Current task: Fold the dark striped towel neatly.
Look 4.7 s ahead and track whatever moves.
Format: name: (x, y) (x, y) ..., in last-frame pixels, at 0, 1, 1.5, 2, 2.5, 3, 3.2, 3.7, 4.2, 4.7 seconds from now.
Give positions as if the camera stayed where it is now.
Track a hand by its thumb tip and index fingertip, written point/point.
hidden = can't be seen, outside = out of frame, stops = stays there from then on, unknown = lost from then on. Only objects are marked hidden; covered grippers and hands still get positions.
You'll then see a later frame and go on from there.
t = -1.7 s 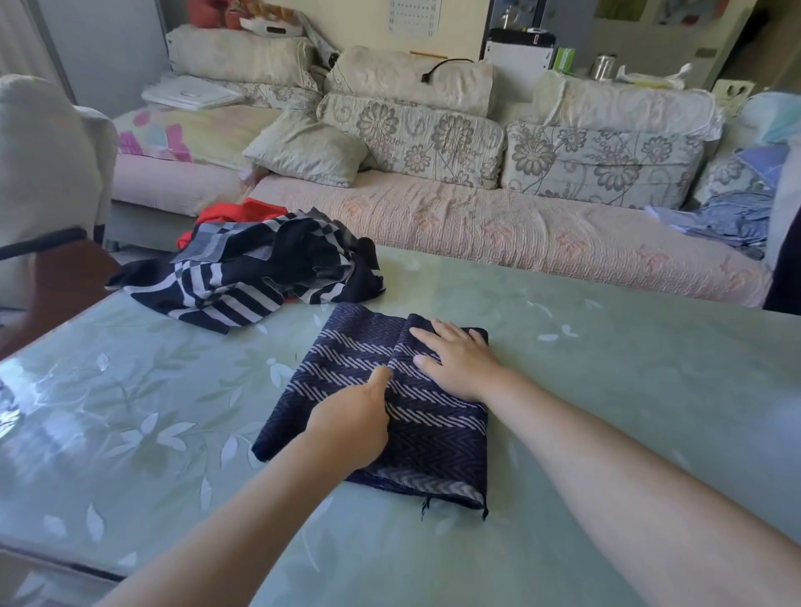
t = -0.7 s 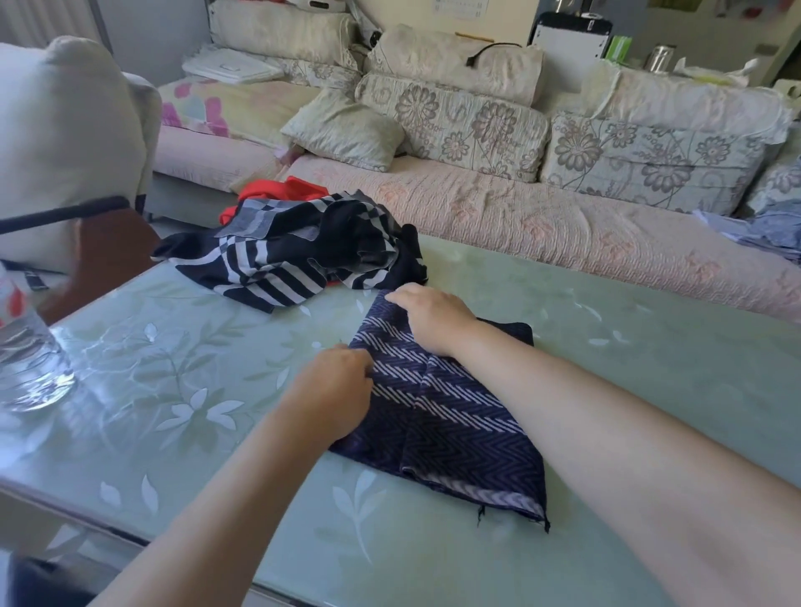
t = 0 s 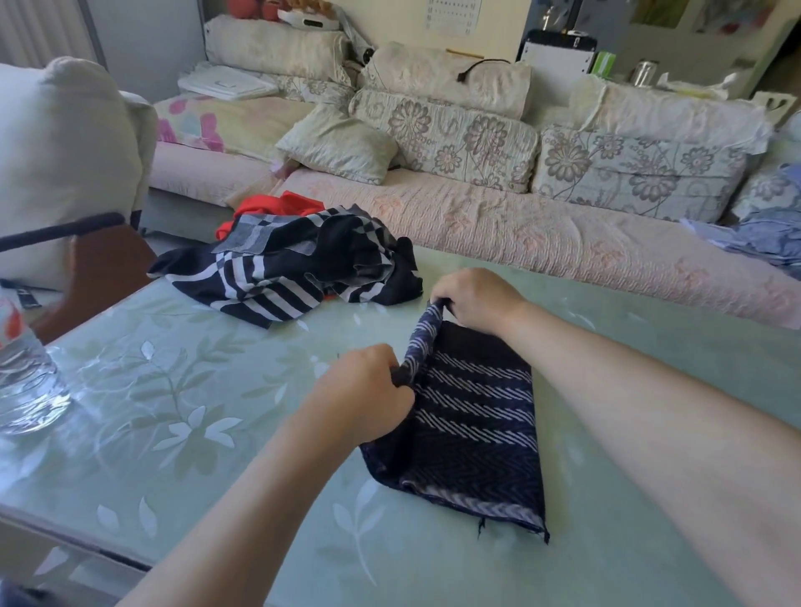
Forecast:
dark navy striped towel: (457, 415) (479, 419) (485, 421) (487, 419) (518, 429) (535, 437) (548, 444) (536, 426) (527, 414) (553, 435)
left hand: (399, 384)/(393, 380) (489, 426)/(453, 366) (521, 467)/(473, 377) (472, 429)/(467, 389) (536, 538)/(509, 438) (541, 593)/(538, 467) (516, 490)/(520, 484) (501, 408)/(522, 392) (534, 474)/(527, 397) (510, 450)/(518, 409)
right hand: (458, 302)/(437, 307) (480, 366)/(470, 333) (470, 369)/(464, 334) (546, 442)/(488, 393) (583, 495)/(533, 464) (584, 498)/(552, 468) (585, 473)/(571, 451) (560, 412)/(562, 403) (554, 477)/(547, 408) (605, 450)/(592, 445)

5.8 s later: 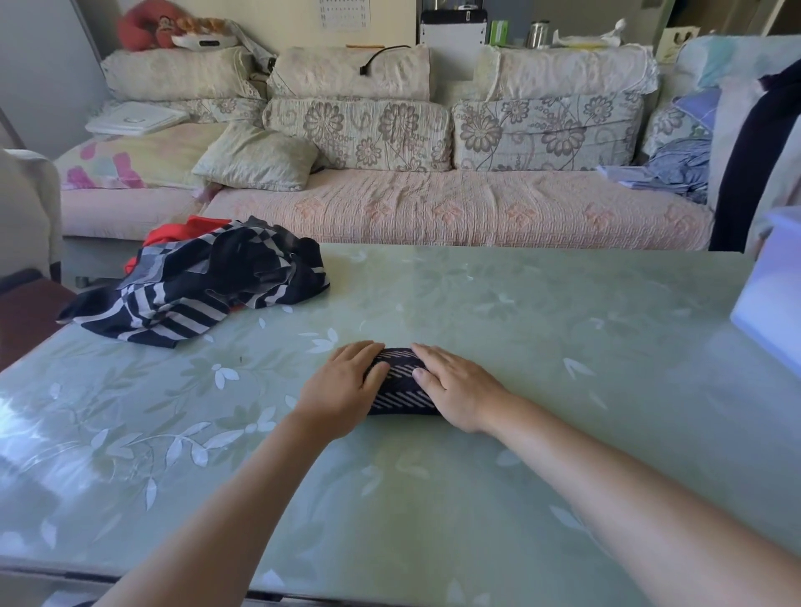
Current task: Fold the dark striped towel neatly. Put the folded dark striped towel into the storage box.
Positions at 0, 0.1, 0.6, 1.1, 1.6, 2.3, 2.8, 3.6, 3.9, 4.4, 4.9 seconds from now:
dark navy striped towel: (400, 382) (393, 381) (402, 388) (608, 397) (774, 415) outside outside outside outside outside outside
left hand: (382, 360)/(382, 343) (367, 357)/(369, 341) (382, 415)/(390, 346) (586, 423)/(590, 353) (779, 437)/(765, 371) (755, 407)/(783, 376) outside outside outside outside outside
right hand: (418, 368)/(416, 342) (419, 369)/(417, 342) (436, 411)/(405, 351) (658, 417)/(612, 356) (793, 448)/(788, 372) outside outside outside outside outside outside

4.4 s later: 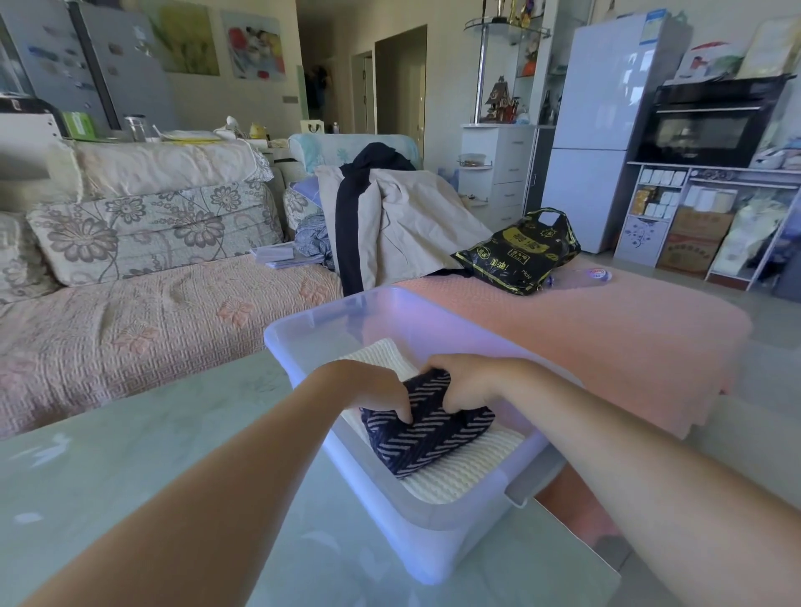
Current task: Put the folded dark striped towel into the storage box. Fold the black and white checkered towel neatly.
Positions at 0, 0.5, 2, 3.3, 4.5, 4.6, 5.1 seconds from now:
dark navy striped towel: (425, 426) (449, 451) hidden hidden hidden hidden hidden
left hand: (412, 422)/(399, 415) (423, 426)/(432, 407) unknown
right hand: (452, 407)/(421, 381) (480, 404)/(434, 392) outside unknown

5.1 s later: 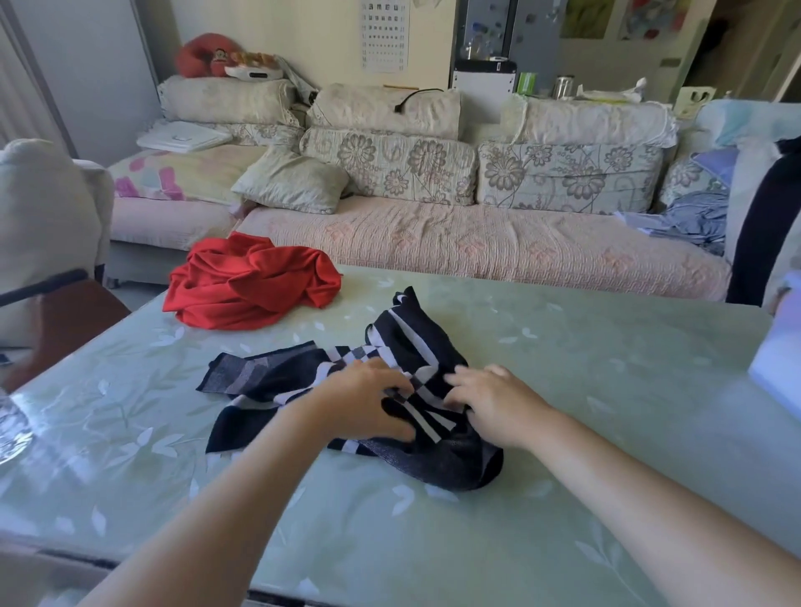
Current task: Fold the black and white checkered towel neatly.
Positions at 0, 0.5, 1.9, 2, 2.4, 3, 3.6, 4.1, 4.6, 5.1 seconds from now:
black, white and grey checkered towel: (394, 394) (423, 409) (469, 379) (465, 372) (476, 361) (513, 367) (531, 376) (521, 409) (509, 404) (493, 477)
left hand: (410, 429)/(411, 394) (431, 368)/(440, 348) (399, 393)/(410, 402) (365, 383)/(369, 389) (473, 432)/(460, 402) (388, 343)/(390, 333) (481, 386)/(491, 387) (440, 391)/(433, 380) (384, 453)/(389, 397) (408, 434)/(399, 448)
right hand: (473, 407)/(439, 399) (473, 368)/(451, 362) (562, 398)/(535, 400) (593, 403)/(579, 393) (518, 376)/(493, 345) (615, 393)/(608, 376) (580, 384)/(556, 373) (519, 452)/(493, 427) (489, 455)/(479, 447) (532, 442)/(541, 465)

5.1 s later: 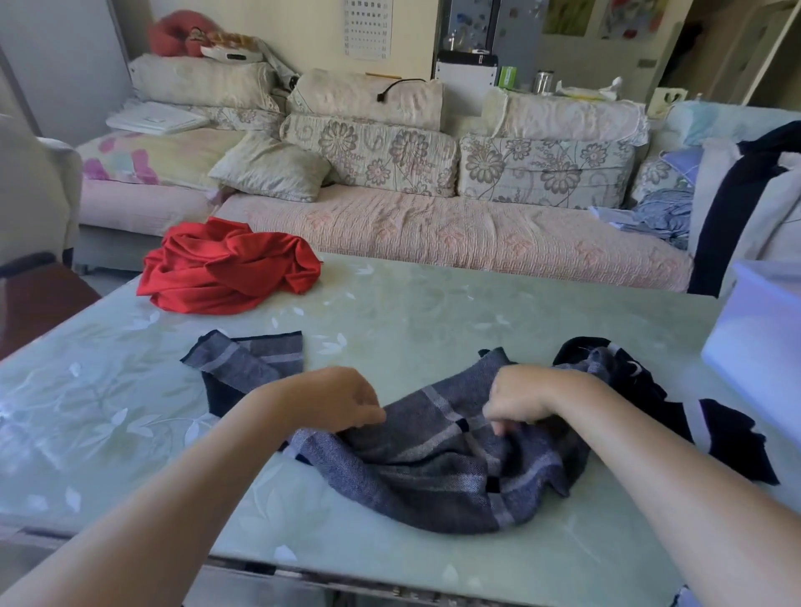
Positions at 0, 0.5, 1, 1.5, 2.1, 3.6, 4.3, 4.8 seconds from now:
black, white and grey checkered towel: (457, 441) (452, 445) (463, 409) (467, 388) (444, 392) (401, 386) (463, 408) (451, 388)
left hand: (382, 410)/(374, 424) (377, 384)/(375, 384) (358, 375)/(385, 362) (319, 384)/(327, 380) (296, 376)/(307, 380) (384, 394)/(360, 360) (462, 381)/(475, 360) (488, 388)/(469, 360)
right hand: (498, 416)/(506, 437) (463, 369)/(459, 371) (465, 359)/(454, 350) (383, 440)/(402, 419) (404, 456)/(410, 456) (412, 369)/(411, 346) (560, 377)/(550, 368) (642, 372)/(624, 366)

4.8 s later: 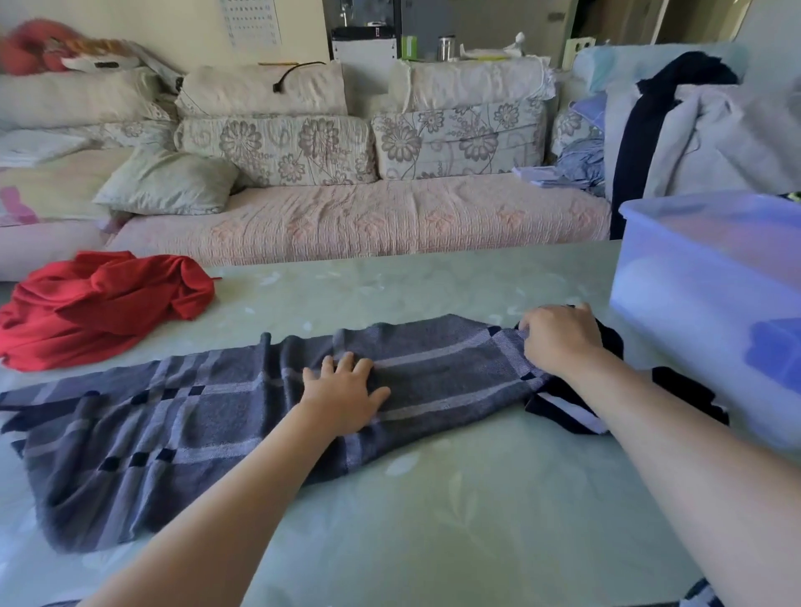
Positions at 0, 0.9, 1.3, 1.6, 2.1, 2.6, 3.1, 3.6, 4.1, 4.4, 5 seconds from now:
black, white and grey checkered towel: (350, 394) (415, 382) (422, 385) (410, 384) (421, 385) (451, 378) (425, 370) (409, 378) (406, 399) (417, 395) (382, 407)
left hand: (386, 387)/(369, 359) (493, 376)/(508, 384) (516, 345)/(525, 341) (497, 354)/(513, 349) (516, 352)/(509, 338) (507, 288)/(505, 278) (531, 402)/(520, 385) (478, 404)/(510, 382) (508, 397)/(485, 354) (517, 384)/(502, 342) (336, 388)/(326, 352)
right hand: (541, 336)/(526, 333) (631, 342)/(617, 340) (575, 337)/(536, 324) (560, 352)/(519, 338) (581, 331)/(562, 292) (577, 354)/(559, 323) (540, 404)/(543, 390) (566, 369)/(568, 374) (506, 363)/(491, 339) (525, 353)/(530, 329) (366, 381)/(369, 351)

